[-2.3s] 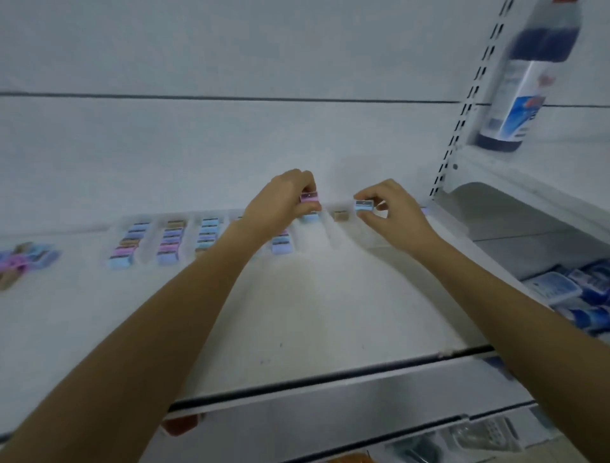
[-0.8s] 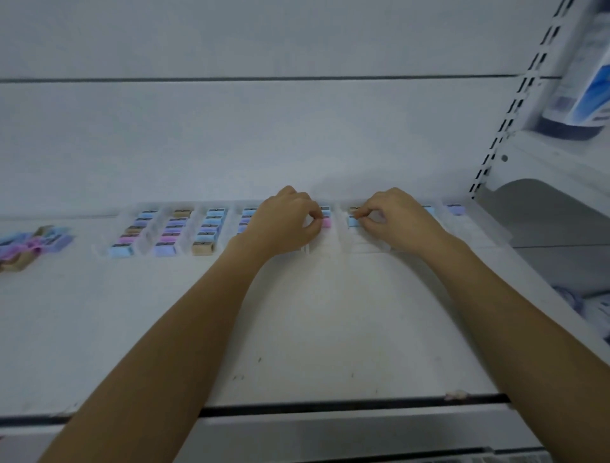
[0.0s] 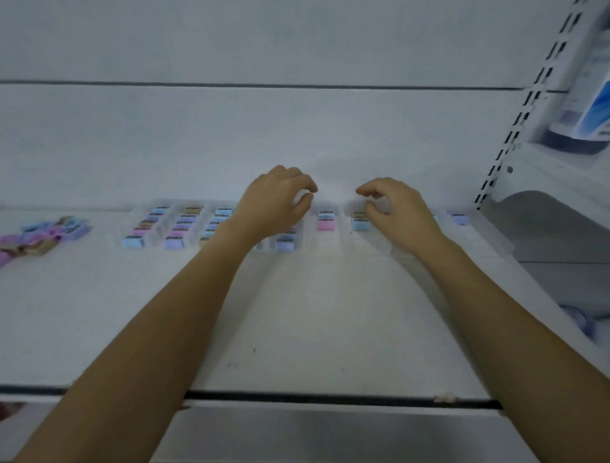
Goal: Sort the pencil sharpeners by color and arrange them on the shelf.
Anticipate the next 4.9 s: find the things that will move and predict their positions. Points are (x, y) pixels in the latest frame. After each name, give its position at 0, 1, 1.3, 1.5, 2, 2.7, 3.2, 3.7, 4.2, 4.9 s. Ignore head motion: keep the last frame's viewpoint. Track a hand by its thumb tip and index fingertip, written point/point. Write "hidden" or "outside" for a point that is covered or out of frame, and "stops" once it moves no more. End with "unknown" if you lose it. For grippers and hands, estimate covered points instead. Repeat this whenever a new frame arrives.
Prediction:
brown pencil sharpener: hidden outside outside outside outside outside outside outside outside (259, 255)
brown pencil sharpener: hidden hidden hidden hidden hidden outside outside outside outside (344, 349)
left hand: (310, 189)/(315, 184) outside outside outside outside/(6, 234) outside/(12, 219) outside outside outside/(7, 172) (264, 264)/(281, 243)
right hand: (368, 202)/(357, 192) outside outside (6, 227)/(6, 218) (14, 241)/(20, 235) (6, 232)/(5, 224) (13, 235)/(12, 223) (31, 230)/(31, 222) (41, 226)/(37, 217) (359, 335)/(351, 323)

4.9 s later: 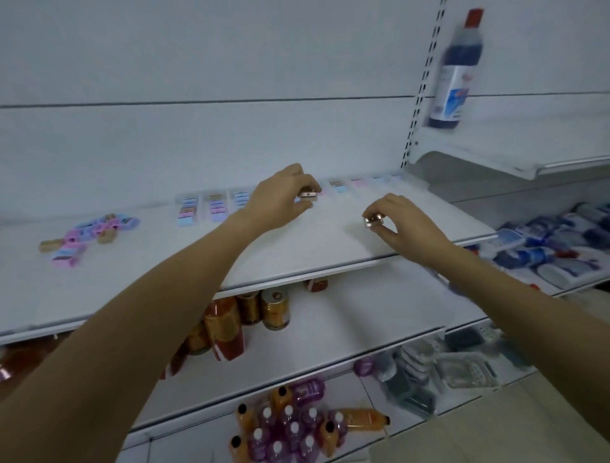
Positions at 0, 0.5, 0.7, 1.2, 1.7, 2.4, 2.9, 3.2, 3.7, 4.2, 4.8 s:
brown pencil sharpener: (308, 194) (333, 164) (347, 159) (360, 169) (361, 185) stops
brown pencil sharpener: (373, 221) (388, 192) (390, 181) (382, 165) (383, 185) stops
left hand: (312, 198)/(317, 187) (338, 168)/(340, 159) (353, 162)/(351, 154) (363, 172)/(359, 170) (362, 179)/(357, 179) (360, 181)/(357, 182) (359, 176)/(358, 176) (351, 174)/(351, 173) (271, 140)/(271, 140) (98, 175)/(107, 175) (45, 243)/(48, 225)
right hand: (372, 224)/(366, 220) (384, 194)/(384, 189) (386, 183)/(385, 179) (385, 167)/(378, 164) (387, 181)/(382, 180) (386, 182)/(377, 181) (387, 176)/(379, 175) (391, 171)/(379, 167) (315, 184)/(300, 183) (158, 199)/(138, 198) (88, 208)/(73, 208)

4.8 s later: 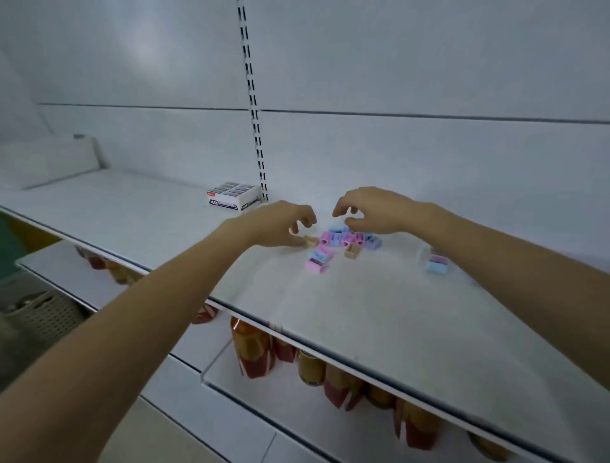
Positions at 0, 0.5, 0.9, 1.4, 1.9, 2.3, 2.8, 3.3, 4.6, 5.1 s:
brown pencil sharpener: (311, 241) (307, 207) (320, 204) (325, 209) (327, 204) (370, 206) outside outside outside outside
blue pencil sharpener: (337, 230) (332, 227) (347, 211) (349, 213) (353, 208) (409, 231) outside outside outside outside
left hand: (306, 240)/(312, 223) (305, 212)/(315, 208) (321, 210)/(321, 198) (324, 212)/(339, 201) (326, 208)/(337, 195) (374, 210)/(383, 196) outside outside outside outside
right hand: (346, 218)/(334, 213) (335, 224)/(328, 219) (345, 218)/(342, 202) (348, 212)/(344, 205) (349, 211)/(355, 201) (402, 235)/(410, 226) outside outside outside outside

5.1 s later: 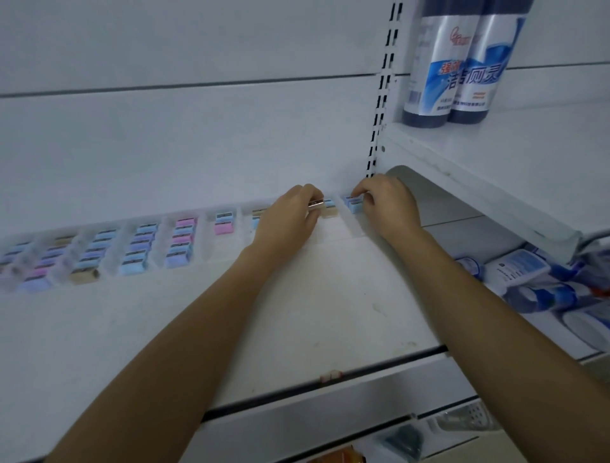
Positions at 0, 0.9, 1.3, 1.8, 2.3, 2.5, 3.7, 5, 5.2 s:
brown pencil sharpener: (315, 205) (224, 233) (224, 237) (224, 236) (221, 236) (221, 236) (221, 236) hidden hidden
left hand: (316, 205)/(318, 197) (225, 225)/(218, 226) (220, 224)/(221, 224) (218, 224)/(222, 221) (169, 212)/(175, 207) (144, 203)/(151, 198) outside outside outside
right hand: (374, 194)/(356, 192) (232, 238)/(241, 230) (235, 246)/(239, 234) (239, 243)/(238, 231) (233, 236)/(235, 222) (207, 243)/(212, 229) outside outside outside

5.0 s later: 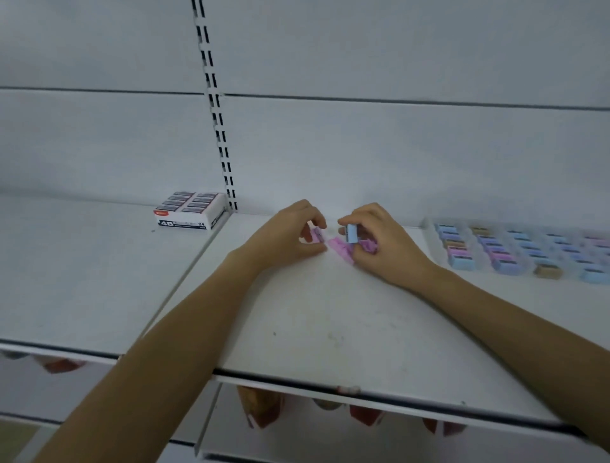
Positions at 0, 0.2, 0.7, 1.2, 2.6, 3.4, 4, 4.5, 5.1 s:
pink pencil sharpener: (316, 234) (320, 237) (340, 230) (440, 258) outside outside outside outside outside
blue pencil sharpener: (352, 233) (351, 236) (404, 265) (526, 302) outside outside outside outside outside
left hand: (322, 246)/(322, 230) (336, 246)/(320, 234) (355, 243)/(335, 228) (443, 268)/(435, 247) outside outside outside outside outside
right hand: (345, 243)/(338, 224) (340, 244)/(338, 226) (384, 269)/(396, 260) (509, 308)/(512, 287) outside outside outside outside outside

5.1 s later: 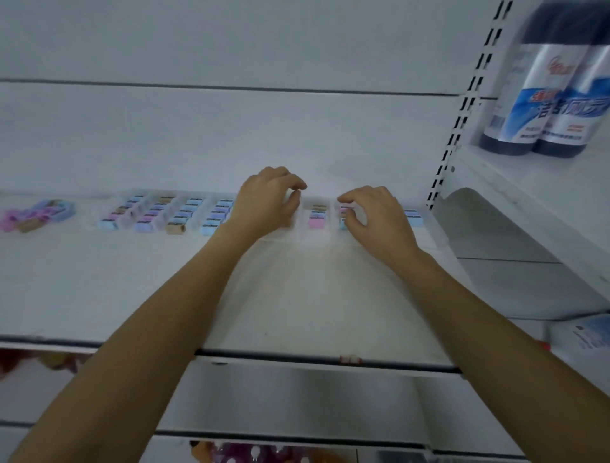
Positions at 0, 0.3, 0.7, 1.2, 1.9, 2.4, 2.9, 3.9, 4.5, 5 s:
pink pencil sharpener: (9, 224) (9, 224) (9, 224) (9, 224) (9, 224) (17, 200) outside outside (105, 234) (184, 219)
pink pencil sharpener: hidden hidden hidden hidden outside (15, 201) (27, 197) (44, 204) (184, 264) (260, 261)
left hand: (296, 186)/(302, 180) (222, 152)/(232, 150) outside/(14, 173) outside outside/(13, 205) (20, 207)/(18, 199) (6, 196)/outside outside (128, 243)/(117, 234) (189, 226)/(191, 215)
right hand: (349, 208)/(340, 199) (261, 216)/(251, 205) (80, 232)/(76, 223) outside outside (12, 208)/(7, 193) (26, 202)/(22, 193) (39, 209)/(40, 198) (178, 272)/(179, 255) (256, 267)/(253, 252)

